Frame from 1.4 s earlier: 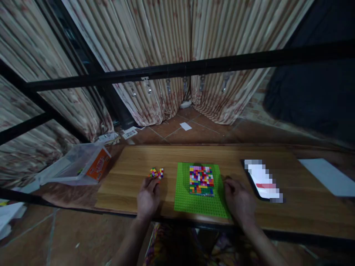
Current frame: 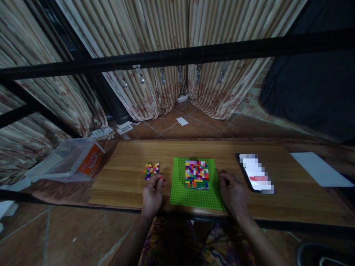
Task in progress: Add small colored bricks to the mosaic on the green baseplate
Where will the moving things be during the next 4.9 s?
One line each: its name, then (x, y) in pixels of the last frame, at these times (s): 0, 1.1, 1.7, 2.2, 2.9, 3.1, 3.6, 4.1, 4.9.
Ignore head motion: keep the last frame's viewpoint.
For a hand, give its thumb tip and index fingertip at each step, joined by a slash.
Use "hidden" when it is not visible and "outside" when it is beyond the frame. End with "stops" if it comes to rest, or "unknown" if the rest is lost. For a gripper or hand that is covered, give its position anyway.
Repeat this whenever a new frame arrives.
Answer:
small orange-red brick: (161, 180) hidden hidden (173, 177) (195, 176) hidden hidden hidden hidden
left hand: (162, 179)/(163, 177) (160, 177)/(162, 174) (156, 176)/(159, 172) (175, 179)/(173, 176) (193, 178)/(199, 179) (202, 176)/(204, 175) (203, 174)/(204, 173) (199, 176)/(204, 173) (202, 180)/(206, 174)

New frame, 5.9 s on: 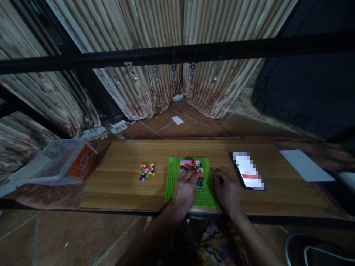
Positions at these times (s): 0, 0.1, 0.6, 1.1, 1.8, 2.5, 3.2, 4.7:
left hand: (195, 180)/(202, 175) (190, 180)/(198, 174) (147, 183)/(149, 181) (154, 176)/(155, 175) (163, 180)/(167, 179) (196, 174)/(199, 175) (193, 175)/(196, 175) (195, 175)/(197, 177)

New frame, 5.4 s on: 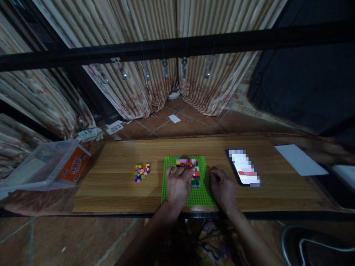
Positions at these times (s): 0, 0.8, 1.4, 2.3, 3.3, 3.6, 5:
left hand: (191, 174)/(193, 176) (192, 176)/(193, 178) (192, 178)/(195, 174) (194, 180)/(197, 171) (208, 179)/(197, 162) (211, 185)/(196, 161) (145, 182)/(148, 174)

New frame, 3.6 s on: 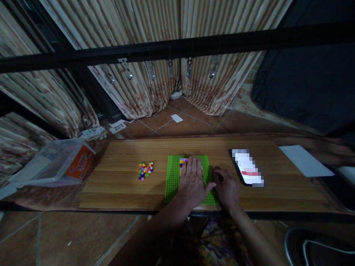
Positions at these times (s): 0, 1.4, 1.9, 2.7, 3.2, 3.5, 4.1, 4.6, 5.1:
left hand: (214, 184)/(199, 160) (148, 179)/(151, 172) (146, 177)/(146, 174) (164, 182)/(166, 180) stops

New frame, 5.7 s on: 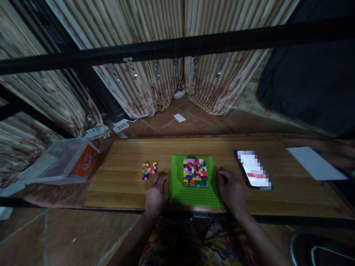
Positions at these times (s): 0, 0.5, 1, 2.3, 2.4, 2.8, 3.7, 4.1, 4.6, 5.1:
left hand: (166, 181)/(169, 178) (166, 181)/(169, 180) (169, 179)/(173, 178) (194, 173)/(197, 171) (195, 173)/(197, 173) (194, 178)/(199, 172) (194, 177)/(199, 173) (188, 169)/(188, 161) (195, 169)/(197, 162) (195, 169)/(196, 162)

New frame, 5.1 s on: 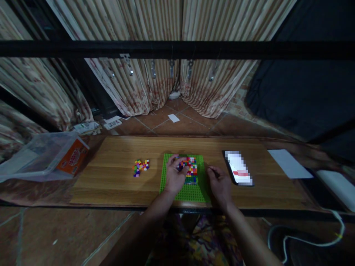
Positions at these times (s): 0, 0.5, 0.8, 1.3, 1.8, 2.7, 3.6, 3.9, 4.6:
small pink brick: hidden hidden hidden hidden hidden hidden (146, 176) (173, 193) (182, 199)
left hand: (186, 167)/(187, 160) (183, 170)/(185, 160) (182, 170)/(186, 160) (183, 170)/(186, 161) (182, 170)/(186, 161) (138, 181)/(140, 175) (144, 180)/(145, 179) (172, 196)/(172, 196) (182, 200)/(183, 200)
right hand: (208, 169)/(206, 168) (194, 169)/(195, 160) (190, 170)/(196, 160) (191, 169)/(196, 160) (191, 170)/(196, 160) (208, 172)/(206, 168) (207, 174)/(205, 170) (176, 200)/(173, 190) (188, 197)/(185, 195)

